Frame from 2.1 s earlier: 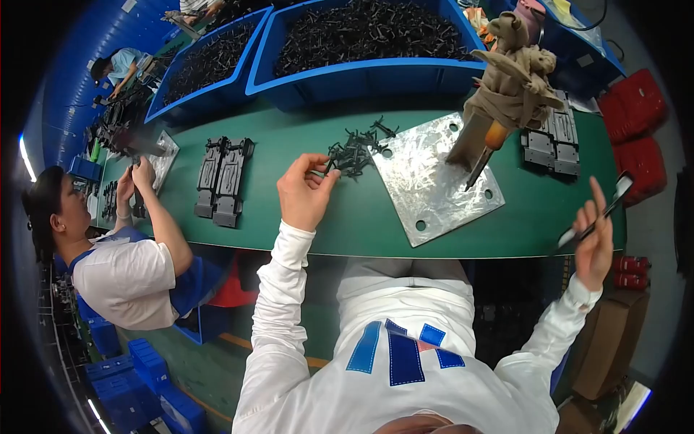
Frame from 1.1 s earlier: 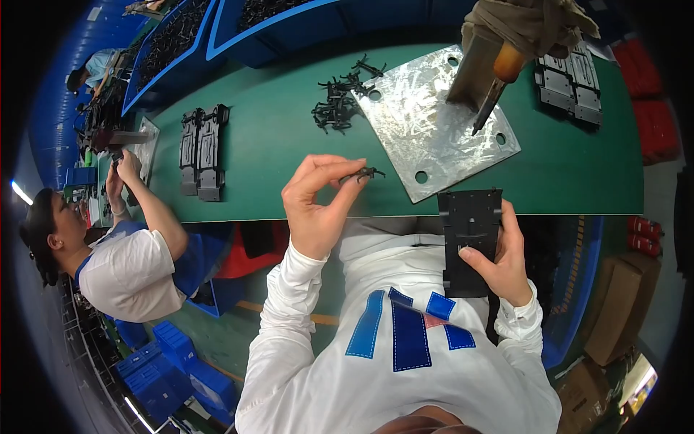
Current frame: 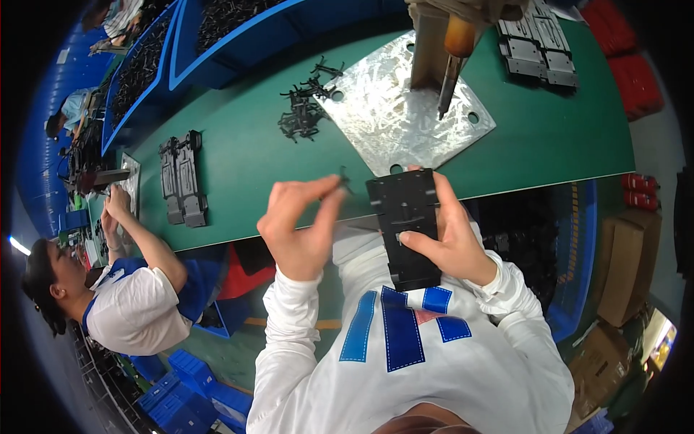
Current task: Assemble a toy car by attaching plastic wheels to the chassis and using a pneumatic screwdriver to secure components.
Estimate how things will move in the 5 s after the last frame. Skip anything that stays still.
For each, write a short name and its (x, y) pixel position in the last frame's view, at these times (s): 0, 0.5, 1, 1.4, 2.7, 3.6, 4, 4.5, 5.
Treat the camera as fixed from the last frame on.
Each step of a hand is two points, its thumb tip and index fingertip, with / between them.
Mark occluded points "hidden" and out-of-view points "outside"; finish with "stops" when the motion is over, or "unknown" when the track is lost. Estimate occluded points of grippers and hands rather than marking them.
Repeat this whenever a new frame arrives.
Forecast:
black plastic toy car chassis: (407, 228) (405, 238) (409, 239) (413, 232) (420, 240) (404, 240) (391, 240) (379, 243) (395, 251)
small black plastic part: (344, 180) (392, 208) hidden hidden (399, 227) hidden hidden hidden hidden
left hand: (334, 193)/(332, 181) (372, 223)/(384, 205) (372, 233)/(392, 212) (392, 236)/(398, 228) (401, 234)/(381, 184) (387, 241)/(362, 220) (373, 247)/(349, 230) (364, 242)/(346, 230) (367, 241)/(365, 227)
right hand: (407, 233)/(413, 168) (395, 248)/(400, 183) (400, 249)/(404, 190) (407, 231)/(410, 197) (428, 217)/(421, 192) (412, 231)/(418, 205) (391, 243)/(405, 213) (379, 247)/(392, 213) (401, 228)/(411, 201)

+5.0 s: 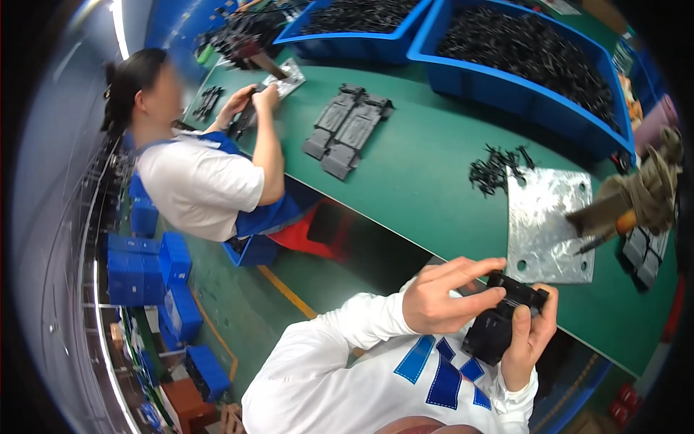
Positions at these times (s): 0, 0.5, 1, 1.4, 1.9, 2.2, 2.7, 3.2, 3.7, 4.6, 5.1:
black plastic toy car chassis: (501, 317) (492, 312) (483, 305) (488, 310) (506, 322) (510, 328) (508, 328) (505, 328) (500, 312) (514, 314) (510, 313)
left hand: (484, 297)/(498, 288) (482, 296)/(493, 280) (474, 286)/(477, 274) (480, 293)/(485, 279) (495, 309)/(509, 295) (500, 317)/(516, 302) (500, 315)/(514, 302) (500, 316)/(511, 301) (490, 300)/(502, 280) (502, 313)/(514, 298) (498, 312)/(507, 295)
right hand: (524, 305)/(529, 291) (521, 293)/(522, 280) (509, 284)/(512, 276) (516, 288)/(518, 280) (523, 309)/(527, 298) (529, 315)/(532, 303) (528, 315)/(530, 304) (528, 315)/(531, 303) (517, 299)/(523, 280) (512, 313)/(530, 294) (509, 326)/(524, 288)

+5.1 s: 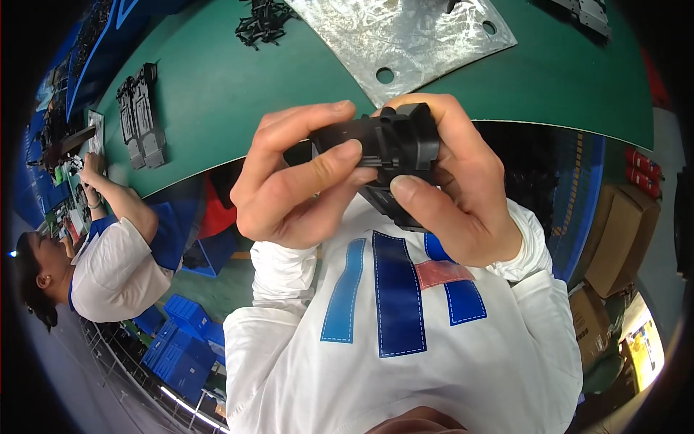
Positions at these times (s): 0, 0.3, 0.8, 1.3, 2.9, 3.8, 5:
black plastic toy car chassis: (390, 163) (392, 163) (383, 160) (376, 183) (403, 185) (395, 192) (381, 182)
small black plastic part: (370, 161) (374, 154) (369, 159) (359, 196) (393, 189) (373, 195) (357, 191)
left hand: (379, 169)/(354, 144) (382, 162)/(355, 137) (380, 168)/(351, 146) (377, 207)/(338, 182) (388, 188)/(370, 180) (372, 204)/(318, 166) (360, 190)/(312, 168)
right hand: (400, 185)/(386, 111) (414, 175)/(393, 109) (397, 179)/(386, 111) (385, 206)/(376, 131) (387, 208)/(403, 146) (398, 194)/(407, 145) (384, 199)/(399, 139)

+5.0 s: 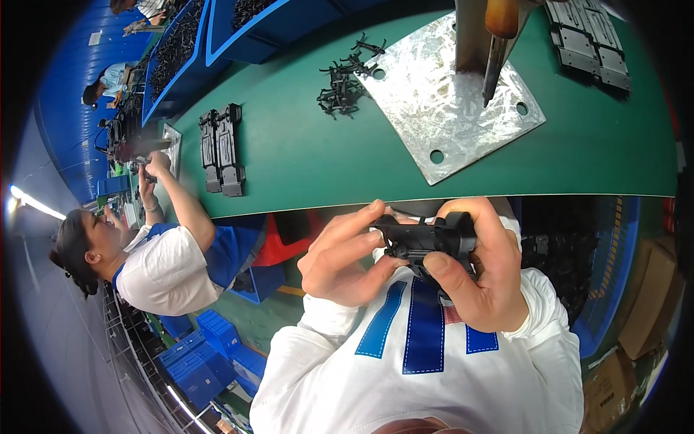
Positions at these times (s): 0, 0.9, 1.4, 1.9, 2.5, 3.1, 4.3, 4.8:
black plastic toy car chassis: (425, 248) (423, 251) (424, 250) (415, 241) (413, 242) (412, 242) (407, 245) (408, 253)
small black plastic part: (408, 253) (402, 258) (400, 259) (392, 252) (390, 247) (379, 252) (375, 256) (377, 264)
left hand: (411, 251)/(378, 233) (406, 267)/(367, 240) (397, 252)/(370, 238) (398, 249)/(366, 238) (390, 249)/(356, 242) (381, 253)/(371, 252) (379, 256)/(369, 262) (382, 256)/(369, 270)
right hand: (425, 261)/(440, 220) (422, 265)/(435, 220) (419, 267)/(433, 223) (412, 258)/(424, 221) (421, 251)/(428, 215) (419, 245)/(421, 213) (414, 260)/(421, 224) (412, 277)/(425, 230)

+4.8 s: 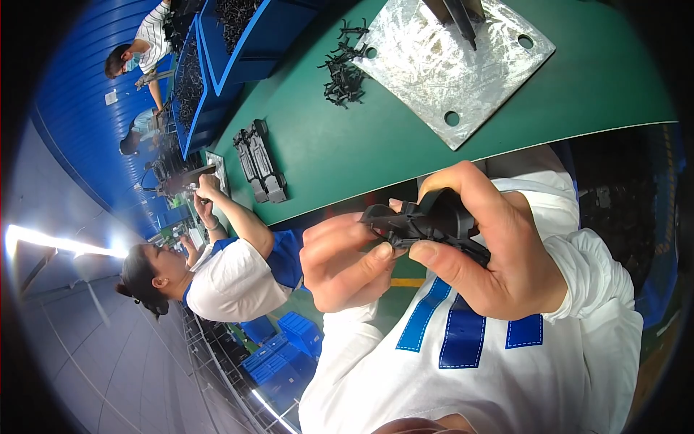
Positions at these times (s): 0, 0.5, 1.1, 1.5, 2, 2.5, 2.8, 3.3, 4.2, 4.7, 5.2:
black plastic toy car chassis: (425, 228) (423, 228) (433, 224) (432, 208) (439, 208) (432, 201) (434, 198) (427, 191) (480, 182) (518, 151) (512, 146)
left hand: (409, 234)/(388, 251) (402, 233)/(385, 248) (414, 229)/(393, 243) (418, 240)/(359, 214) (397, 230)/(388, 201) (405, 225)/(388, 211) (407, 217)/(390, 206) (393, 215)/(378, 207) (436, 191)/(409, 131) (449, 111)/(432, 83) (442, 103)/(430, 80)
right hand: (423, 253)/(430, 200) (422, 259)/(427, 199) (434, 253)/(440, 196) (439, 224)/(436, 187) (440, 219)/(438, 183) (439, 202)/(419, 164) (439, 196)/(431, 156) (421, 220)/(402, 205) (473, 148)/(443, 114) (513, 79)/(461, 93) (512, 76)/(458, 87)

